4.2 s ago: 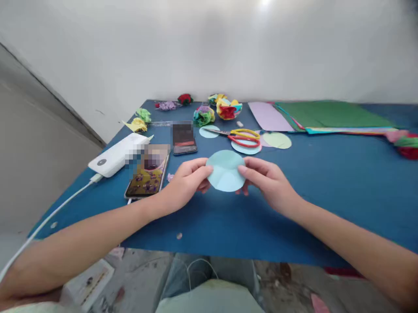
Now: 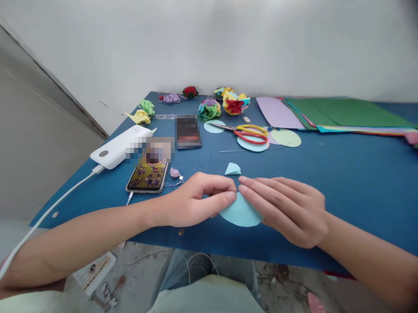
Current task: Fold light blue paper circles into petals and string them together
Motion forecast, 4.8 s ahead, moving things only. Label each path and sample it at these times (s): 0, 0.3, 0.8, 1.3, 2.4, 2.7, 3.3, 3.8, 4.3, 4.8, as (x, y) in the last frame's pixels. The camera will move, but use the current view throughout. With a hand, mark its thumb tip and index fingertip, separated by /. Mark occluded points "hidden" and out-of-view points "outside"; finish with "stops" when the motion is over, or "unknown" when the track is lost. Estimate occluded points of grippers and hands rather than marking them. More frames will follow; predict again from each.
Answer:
light blue paper circle: (240, 211) (237, 197) (232, 179) (238, 177) (237, 173) (233, 177) (238, 179) (239, 181) (236, 178) (234, 181)
left hand: (238, 194)/(226, 210) (231, 189)/(227, 200) (232, 185)/(244, 186) (232, 182)/(238, 183) (228, 178)/(230, 176) (225, 180)/(231, 177) (234, 183)/(235, 181) (232, 180)/(233, 178) (230, 177)/(231, 179) (228, 177)/(229, 183)
right hand: (260, 212)/(240, 193) (249, 203)/(236, 186) (243, 183)/(234, 172) (253, 189)/(237, 170) (238, 179)/(232, 173) (238, 176)/(230, 176) (237, 178)/(233, 181) stops

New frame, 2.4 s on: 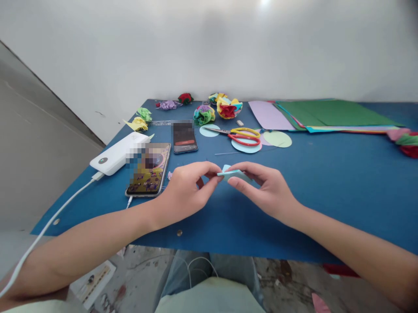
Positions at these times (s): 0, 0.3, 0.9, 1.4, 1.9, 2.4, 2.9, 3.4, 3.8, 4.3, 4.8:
light blue paper circle: (230, 174) (226, 178) (231, 180) (232, 182) (229, 179) (228, 182) (225, 191) (210, 186) (210, 190) (208, 184) (212, 179)
left hand: (221, 180)/(224, 177) (219, 182)/(224, 179) (227, 184)/(228, 182) (226, 181)/(226, 179) (224, 178)/(225, 180) (222, 178)/(223, 184) (220, 184)/(213, 197) (207, 183)/(201, 198) (207, 183)/(199, 196) (201, 183)/(203, 176) (207, 205)/(175, 202)
right hand: (231, 179)/(226, 174) (231, 177)/(224, 178) (229, 178)/(226, 182) (229, 174)/(227, 181) (230, 173)/(228, 178) (231, 176)/(228, 180) (225, 183)/(226, 192) (211, 175)/(213, 185) (214, 188)/(235, 201) (214, 185)/(227, 202) (216, 180)/(228, 199)

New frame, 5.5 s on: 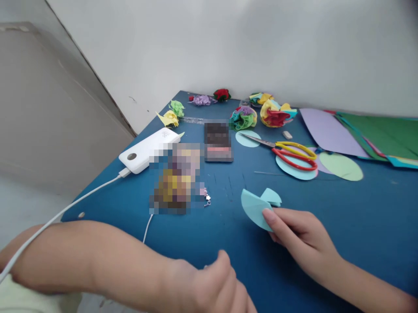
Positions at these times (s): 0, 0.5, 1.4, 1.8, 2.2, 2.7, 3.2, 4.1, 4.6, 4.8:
light blue paper circle: (256, 210) (269, 227) (262, 222) (259, 224) (260, 235) (265, 221) (265, 218) (267, 231) (267, 246) (268, 250)
left hand: outside/(237, 294) (267, 205)/(256, 188) (265, 212)/(261, 216) (263, 206)/(254, 212) (265, 224)/(265, 223) (265, 227)/(282, 226) (262, 228)/(278, 229) (254, 229)/(253, 238) (264, 246)/(236, 253) (267, 250)/(233, 249)
right hand: (263, 213)/(282, 243) (277, 233)/(300, 266) (275, 233)/(281, 261) (283, 233)/(268, 227) (283, 246)/(271, 241) (281, 222)/(278, 224) (280, 227)/(275, 226) (275, 225)/(273, 228) (272, 237)/(270, 242) (267, 237)/(265, 244)

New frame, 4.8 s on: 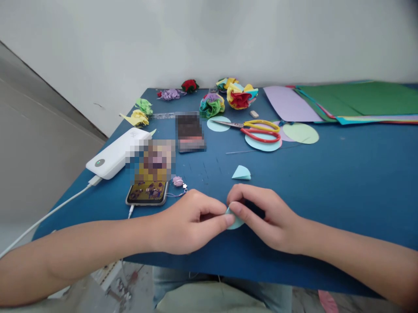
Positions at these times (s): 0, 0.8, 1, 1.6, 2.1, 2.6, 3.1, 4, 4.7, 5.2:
light blue paper circle: (234, 219) (230, 221) (226, 227) (221, 220) (229, 209) (224, 212) (223, 216) (222, 220) (226, 271) (225, 266)
left hand: (234, 219)/(203, 226) (228, 221)/(206, 235) (224, 228)/(197, 242) (232, 228)/(217, 239) (223, 205)/(217, 226) (219, 204)/(212, 224) (218, 209)/(206, 229) (214, 217)/(216, 224) (221, 255)/(200, 261) (216, 249)/(198, 260)
right hand: (233, 208)/(234, 215) (231, 217)/(257, 231) (235, 230)/(256, 241) (233, 225)/(250, 241) (225, 195)/(238, 212) (226, 197)/(229, 208) (223, 205)/(227, 212) (228, 214)/(232, 219) (190, 198)/(172, 196) (183, 197)/(157, 191)

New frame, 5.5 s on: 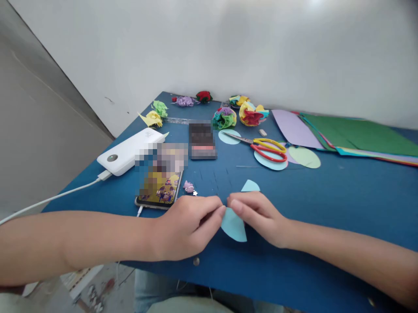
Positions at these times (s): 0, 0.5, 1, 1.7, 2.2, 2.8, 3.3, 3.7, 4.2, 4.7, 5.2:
light blue paper circle: (233, 223) (231, 220) (224, 200) (227, 210) (227, 208) (223, 199) (226, 226) (225, 220) (226, 218) (230, 218) (231, 220)
left hand: (221, 214)/(215, 229) (221, 210)/(214, 224) (217, 192)/(211, 208) (222, 197)/(219, 192) (222, 196)/(220, 188) (221, 205)/(220, 210) (229, 216)/(222, 224) (220, 219)/(226, 219) (218, 217)/(232, 223) (218, 218)/(216, 228) (218, 217)/(218, 227)
right hand: (229, 203)/(243, 222) (229, 206)/(248, 221) (239, 199)/(235, 187) (234, 223)/(239, 227) (231, 224)/(236, 227) (230, 207)/(230, 208) (241, 240)/(234, 239) (239, 226)/(232, 224) (229, 214)/(233, 212) (230, 208)/(232, 210) (230, 214)/(228, 211)

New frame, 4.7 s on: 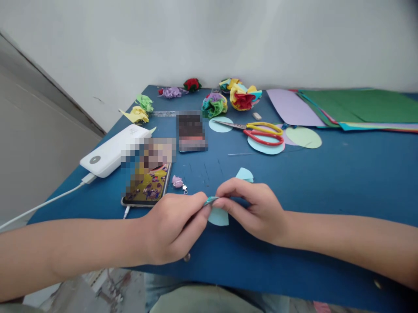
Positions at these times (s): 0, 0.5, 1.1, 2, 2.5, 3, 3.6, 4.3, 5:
light blue paper circle: (217, 211) (219, 213) (219, 212) (220, 213) (220, 210) (214, 200) (214, 201) (213, 208) (211, 205)
left hand: (205, 212)/(203, 223) (206, 211)/(207, 221) (206, 215)/(203, 231) (211, 216)/(209, 229) (214, 212)/(211, 227) (214, 209)/(210, 224) (217, 208)/(213, 223) (215, 213)/(208, 230) (211, 196)/(200, 221)
right hand: (217, 200)/(219, 203) (216, 207)/(214, 204) (218, 207)/(216, 203) (220, 205)/(217, 209) (215, 199)/(217, 210) (214, 197)/(216, 204) (219, 190)/(221, 206) (215, 198)/(227, 212) (217, 208)/(243, 220)

